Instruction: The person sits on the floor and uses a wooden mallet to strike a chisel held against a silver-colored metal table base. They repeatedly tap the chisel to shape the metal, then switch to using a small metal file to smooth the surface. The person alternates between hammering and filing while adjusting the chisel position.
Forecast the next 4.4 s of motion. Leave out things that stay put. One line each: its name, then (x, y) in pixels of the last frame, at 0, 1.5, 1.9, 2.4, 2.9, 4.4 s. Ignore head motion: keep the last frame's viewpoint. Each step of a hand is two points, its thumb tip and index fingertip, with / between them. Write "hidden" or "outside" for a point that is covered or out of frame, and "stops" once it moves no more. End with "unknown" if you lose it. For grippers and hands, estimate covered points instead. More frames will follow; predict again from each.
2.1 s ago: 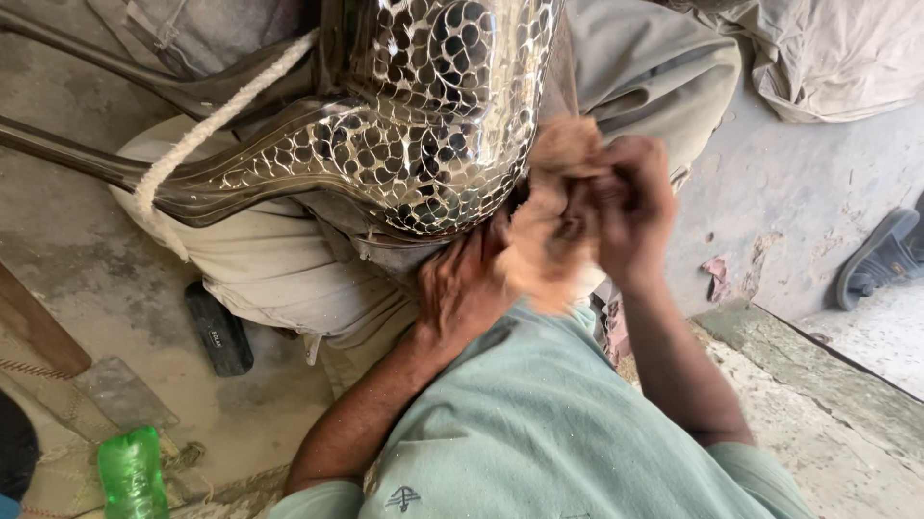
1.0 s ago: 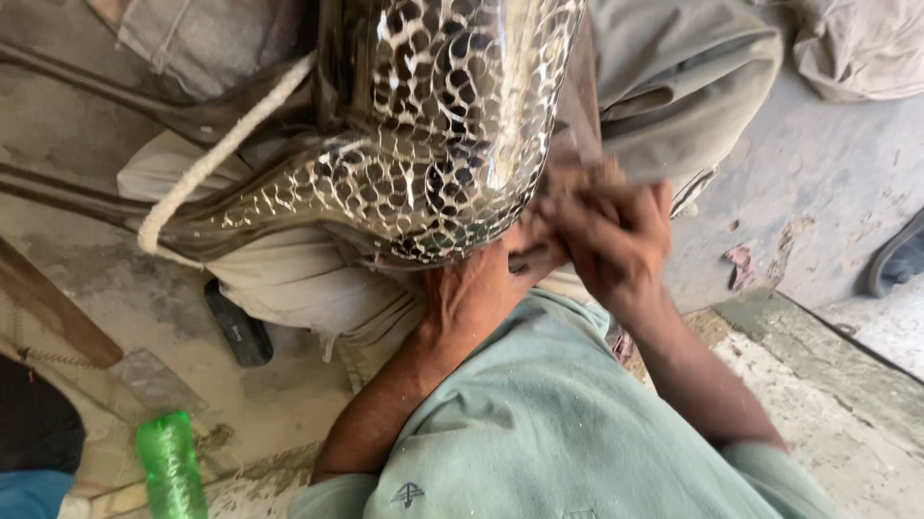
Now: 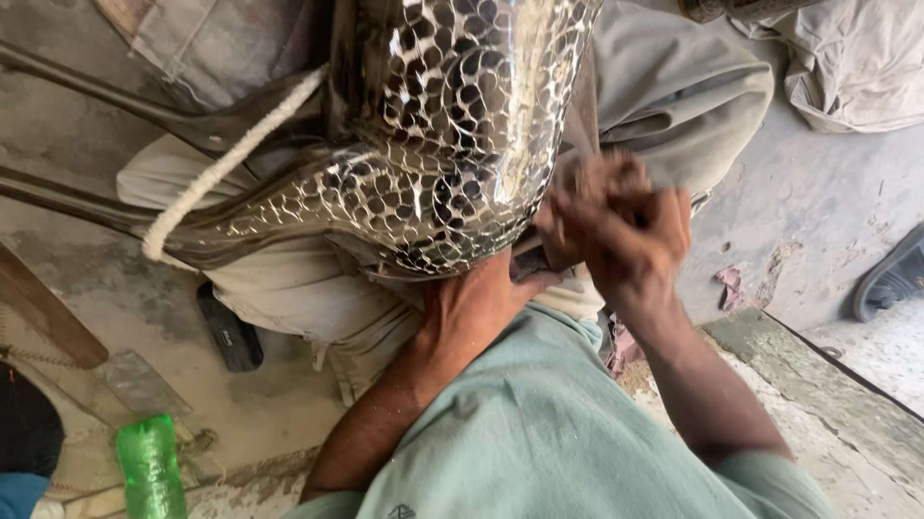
brown cloth rag: (595, 195) (604, 195) (684, 176) (751, 214) (634, 209) (577, 148)
left hand: (568, 284)/(527, 210) (555, 278)/(513, 225) (551, 274)/(506, 215) (548, 273)/(504, 214) (546, 274)/(499, 217) (549, 276)/(505, 234)
right hand: (561, 223)/(568, 204) (573, 226)/(577, 201) (781, 189)/(776, 183) (863, 246)/(858, 241) (668, 203)/(682, 157) (551, 175)/(604, 180)

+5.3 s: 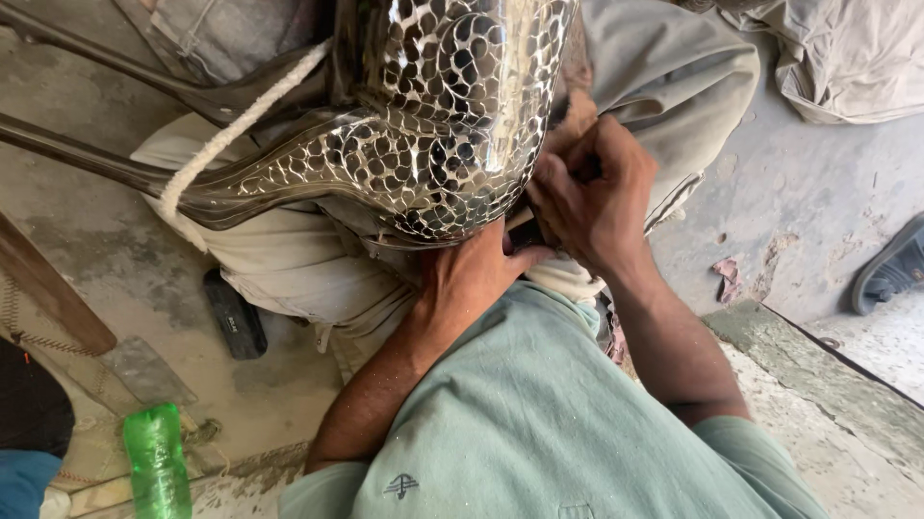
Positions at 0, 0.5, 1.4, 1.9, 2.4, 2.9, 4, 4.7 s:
brown cloth rag: (573, 127) (582, 115) (634, 362) (636, 347) stops
small wooden-handled engraving chisel: (517, 219) (517, 219) (538, 277) (595, 257) (579, 255) (579, 254) (587, 236) (592, 237)
left hand: (552, 260)/(512, 185) (549, 261)/(511, 221) (541, 290)/(530, 266) (547, 301)/(573, 289) (540, 270)/(530, 217) (534, 284)/(507, 226) (549, 262)/(522, 198) (554, 263)/(547, 203)
right hand: (541, 171)/(583, 178) (557, 158)/(598, 159) (623, 308)/(634, 308) (587, 271)/(580, 251) (568, 281)/(578, 261) (579, 288)/(582, 263) (590, 233)/(586, 221) (595, 231)/(591, 224)

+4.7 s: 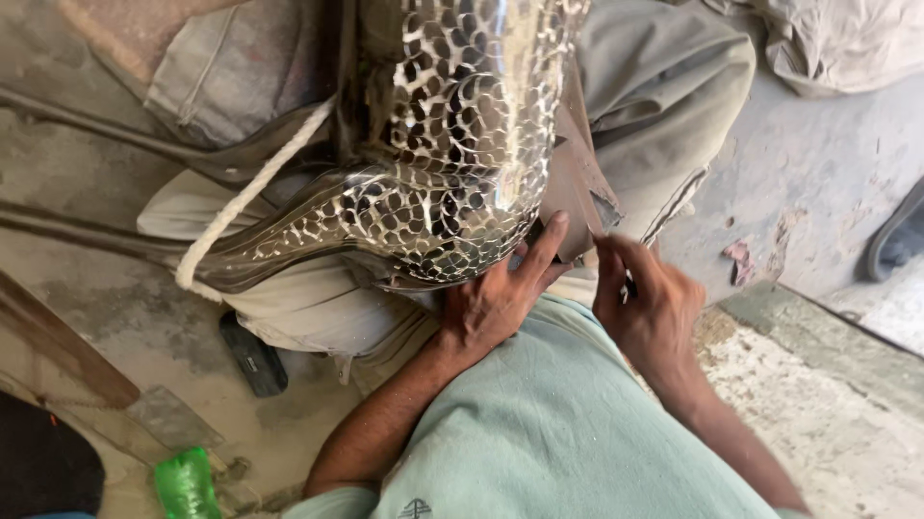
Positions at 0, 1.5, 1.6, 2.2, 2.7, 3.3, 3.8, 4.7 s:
small wooden-handled engraving chisel: (603, 245) (610, 221) (614, 247) (617, 222) (622, 213) (613, 267) (603, 264) (601, 237)
right hand: (604, 236)/(599, 229) (609, 217)/(602, 214) (612, 226)/(605, 222) (611, 211)/(605, 210) (607, 187)/(600, 186) (615, 278)/(616, 253) (611, 282)/(609, 261) (608, 238)/(600, 227)

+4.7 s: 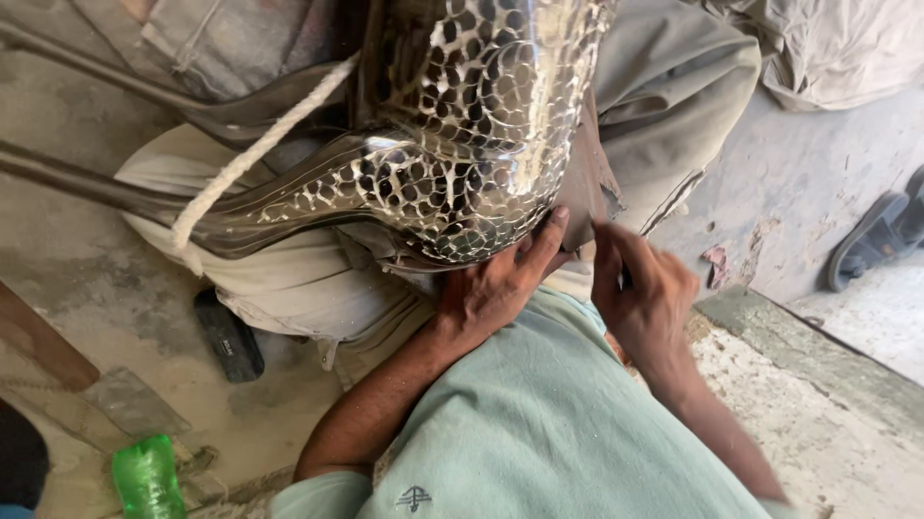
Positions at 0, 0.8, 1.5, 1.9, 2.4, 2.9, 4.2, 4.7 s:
small wooden-handled engraving chisel: (599, 231) (615, 234) (619, 238) (620, 241) (619, 223) (613, 193) (600, 252) (597, 237)
left hand: (569, 253)/(569, 202) (561, 245)/(569, 203) (558, 237)/(577, 194) (569, 243)/(575, 194) (566, 249)/(568, 204) (563, 248)/(567, 206) (562, 276)/(557, 222) (559, 261)/(556, 212)
right hand: (606, 233)/(599, 221) (607, 211)/(601, 202) (606, 209)/(600, 204) (609, 209)/(602, 202) (607, 196)/(600, 191) (605, 174)/(593, 166) (606, 267)/(608, 255) (598, 234)/(597, 218)

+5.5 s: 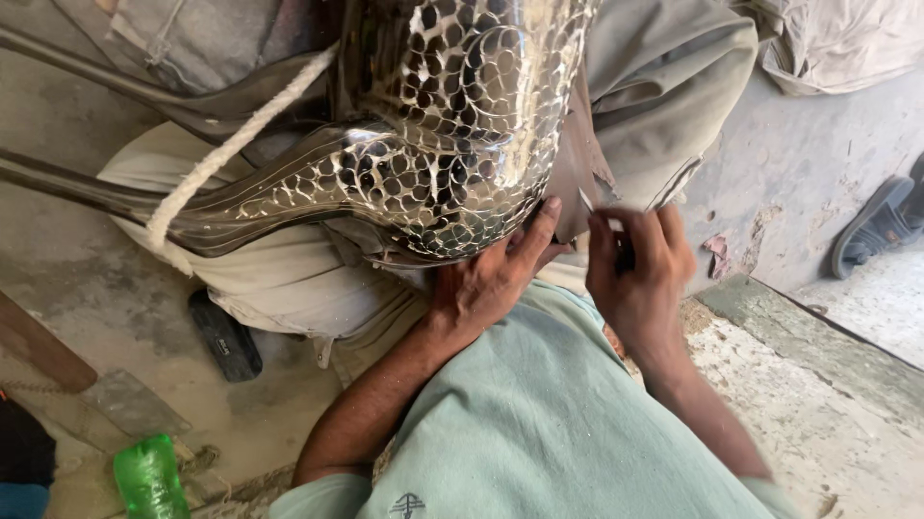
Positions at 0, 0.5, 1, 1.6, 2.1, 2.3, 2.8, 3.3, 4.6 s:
small wooden-handled engraving chisel: (595, 213) (600, 230) (594, 208) (549, 211) (507, 248) (507, 248) (507, 248) hidden hidden
small wooden-handled engraving chisel: hidden hidden hidden hidden hidden (244, 378) (590, 255) (571, 251) (568, 226)
left hand: (559, 241)/(563, 187) (570, 244)/(565, 187) (557, 230)/(571, 179) (269, 318)/(233, 298) (300, 320)/(262, 297) (258, 362)/(240, 359) (544, 266)/(546, 235) (543, 257)/(516, 197) (542, 233)/(511, 155)
right hand: (599, 215)/(603, 212) (605, 220)/(608, 219) (599, 179)/(601, 173) (550, 212)/(560, 195) (538, 218)/(544, 193) (584, 236)/(592, 210) (593, 271)/(585, 232) (569, 272)/(578, 249) (561, 218)/(564, 177)

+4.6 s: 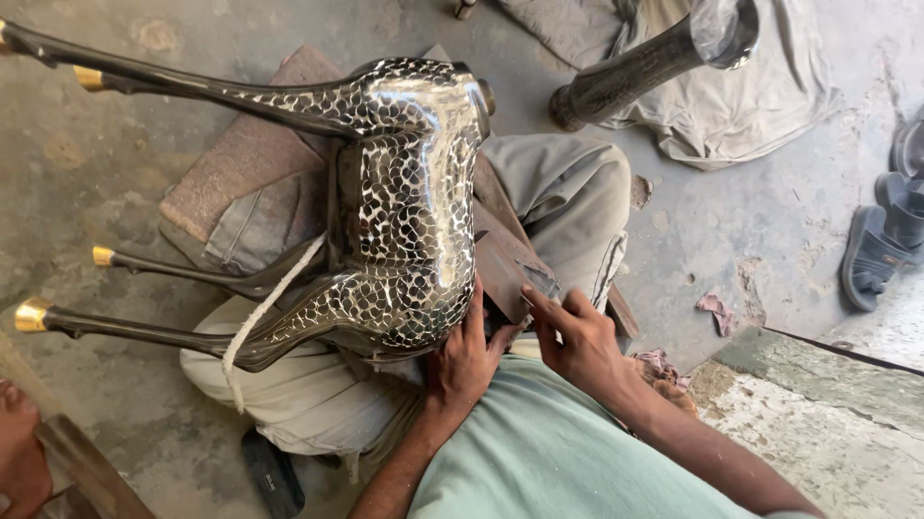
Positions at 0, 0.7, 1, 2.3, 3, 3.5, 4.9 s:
small wooden-handled engraving chisel: (528, 311) hidden hidden (514, 289) (539, 315) (538, 299) (545, 276)
left hand: (519, 322)/(472, 268) (514, 316)/(466, 258) (507, 313)/(461, 259) (517, 322)/(471, 269) (532, 328)/(489, 280) (536, 330)/(496, 283) (548, 323)/(509, 276)
right hand: (524, 306)/(512, 275) (515, 300)/(501, 268) (509, 295)/(497, 265) (520, 298)/(518, 286) (534, 308)/(539, 302) (535, 297)/(543, 295) (543, 276)/(541, 271)

